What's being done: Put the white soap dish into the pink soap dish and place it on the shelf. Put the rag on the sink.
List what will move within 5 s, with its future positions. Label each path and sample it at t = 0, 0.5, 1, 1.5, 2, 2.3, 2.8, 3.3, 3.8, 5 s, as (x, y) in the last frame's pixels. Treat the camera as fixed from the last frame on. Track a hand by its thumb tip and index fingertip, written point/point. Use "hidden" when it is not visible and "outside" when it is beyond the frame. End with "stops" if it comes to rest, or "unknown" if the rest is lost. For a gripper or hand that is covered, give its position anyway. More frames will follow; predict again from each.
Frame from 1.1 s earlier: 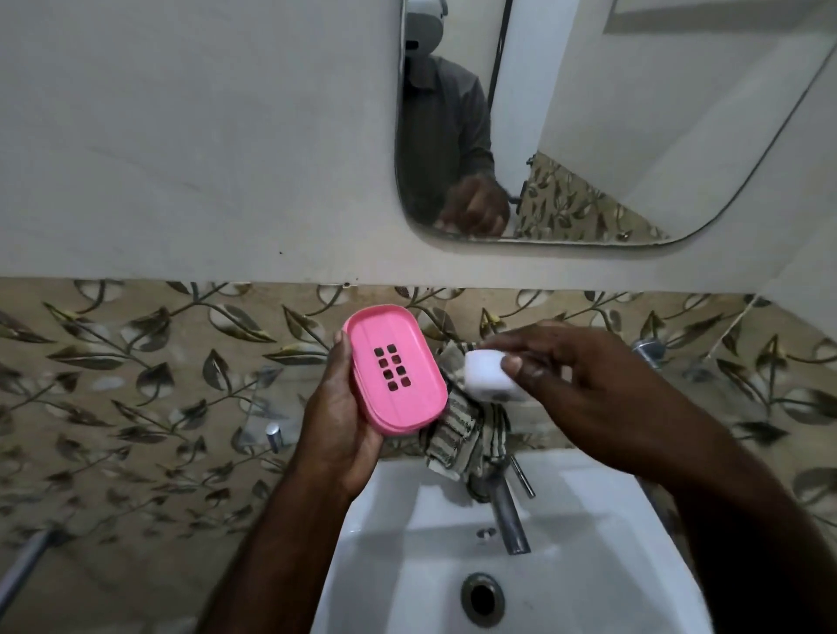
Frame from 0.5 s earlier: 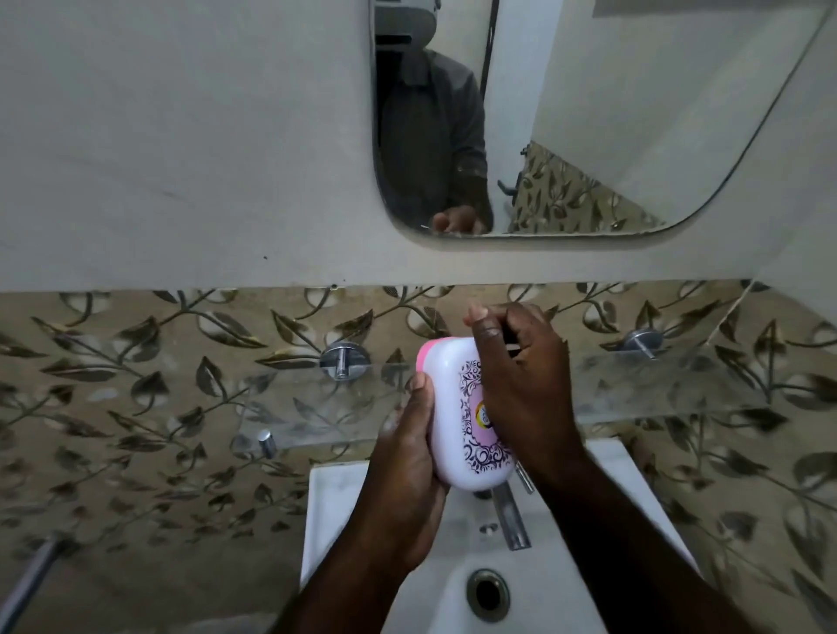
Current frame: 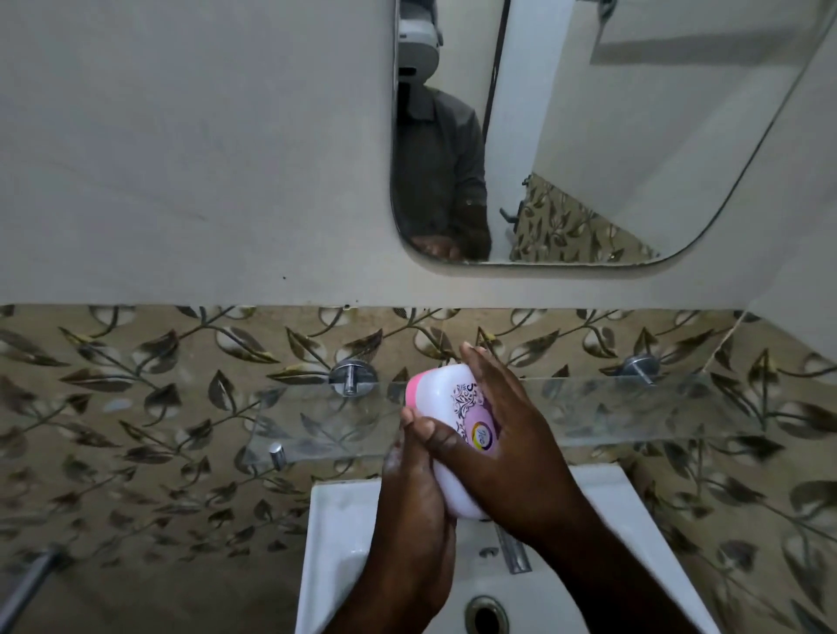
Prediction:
pink soap dish base: (413, 392) (386, 394) (365, 462) (351, 425) (413, 451) (427, 450) (422, 449) (449, 435) (415, 443) (415, 443)
white patterned soap dish lid: (458, 431) (433, 434) (398, 434) (386, 397) (408, 398) (418, 397) stops
checkered rag: (465, 405) (465, 405) (465, 405) (465, 405) (465, 405) (465, 405) (470, 424) (521, 462) outside (639, 490)
left hand: (427, 406)/(457, 388) (393, 406)/(426, 394) (360, 396)/(388, 383) (349, 380)/(340, 356) (384, 392)/(394, 383) (401, 393)/(405, 382) (381, 389)/(365, 372) (445, 413)/(439, 383) (636, 563)/(656, 564) (581, 560)/(531, 507)
right hand: (417, 426)/(454, 341) (401, 417)/(422, 340) (362, 439)/(405, 345) (368, 462)/(392, 368) (382, 449)/(414, 383) (395, 450)/(428, 386) (469, 395)/(495, 353) (513, 405)/(529, 378) (643, 525)/(625, 485) (587, 519)/(600, 519)

